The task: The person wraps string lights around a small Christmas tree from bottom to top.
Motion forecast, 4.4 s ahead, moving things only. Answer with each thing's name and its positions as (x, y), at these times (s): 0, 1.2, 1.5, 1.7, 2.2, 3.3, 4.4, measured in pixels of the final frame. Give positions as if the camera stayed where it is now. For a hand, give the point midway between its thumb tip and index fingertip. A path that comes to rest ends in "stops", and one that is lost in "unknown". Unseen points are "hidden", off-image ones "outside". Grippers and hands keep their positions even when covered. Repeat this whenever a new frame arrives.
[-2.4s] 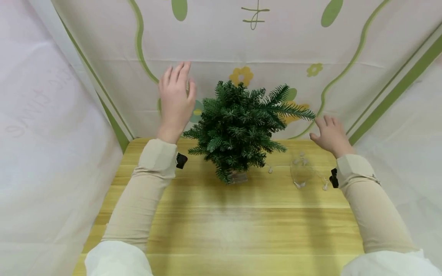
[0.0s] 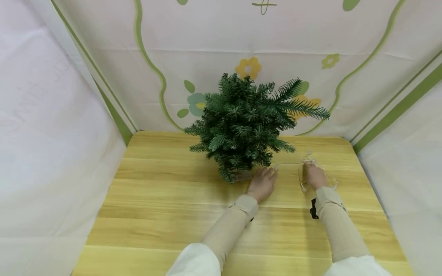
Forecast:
string of clear globe lights: (301, 166) (293, 175) (290, 177) (289, 178) (289, 179) (288, 177) (295, 183)
left hand: (277, 180) (284, 182) (286, 184) (286, 184) (284, 183) (278, 179) (268, 186)
right hand: (308, 170) (298, 179) (294, 180) (294, 182) (292, 185) (296, 180) (313, 186)

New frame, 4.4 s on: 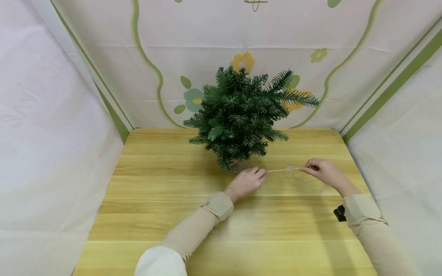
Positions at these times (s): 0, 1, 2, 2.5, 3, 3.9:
string of clear globe lights: (289, 169) (294, 160) (274, 164) (272, 162) (276, 153) (280, 151)
left hand: (265, 175) (267, 174) (268, 160) (255, 159) (238, 152) (235, 156)
right hand: (306, 173) (318, 147) (282, 168) (285, 165) (304, 151) (327, 146)

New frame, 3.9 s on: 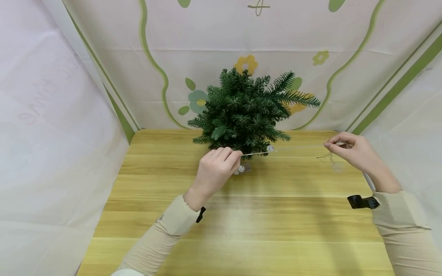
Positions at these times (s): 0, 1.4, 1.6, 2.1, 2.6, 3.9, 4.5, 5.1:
string of clear globe lights: (282, 150) (287, 146) (290, 145) (287, 142) (288, 147) (268, 131) (271, 128) (271, 132)
left hand: (237, 155) (248, 159) (254, 160) (246, 158) (252, 169) (213, 133) (207, 134) (204, 135)
right hand: (329, 146) (337, 135) (347, 126) (345, 129) (344, 124) (343, 131) (343, 124) (342, 130)

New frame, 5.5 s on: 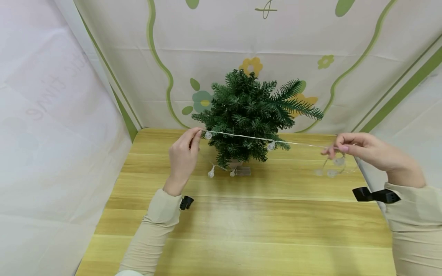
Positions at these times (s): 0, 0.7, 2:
string of clear globe lights: (268, 140) (262, 145) (267, 123)
right hand: (343, 152) (333, 153) (355, 105)

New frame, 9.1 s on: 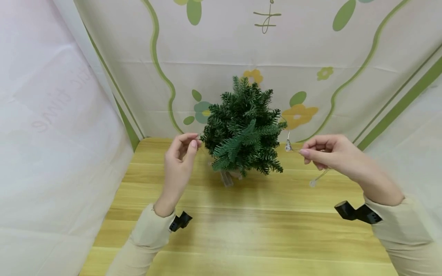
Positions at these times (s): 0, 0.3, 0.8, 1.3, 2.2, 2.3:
string of clear globe lights: (285, 126) (284, 139) (280, 150) (291, 154) (286, 145) (282, 143)
small green Christmas tree: (244, 130) (246, 129) (252, 129) (259, 129) stops
left hand: (196, 139) (216, 158) (271, 170) (285, 163) (266, 152) (263, 150)
right hand: (304, 155) (291, 155) (285, 159) (290, 157) (296, 141) (302, 135)

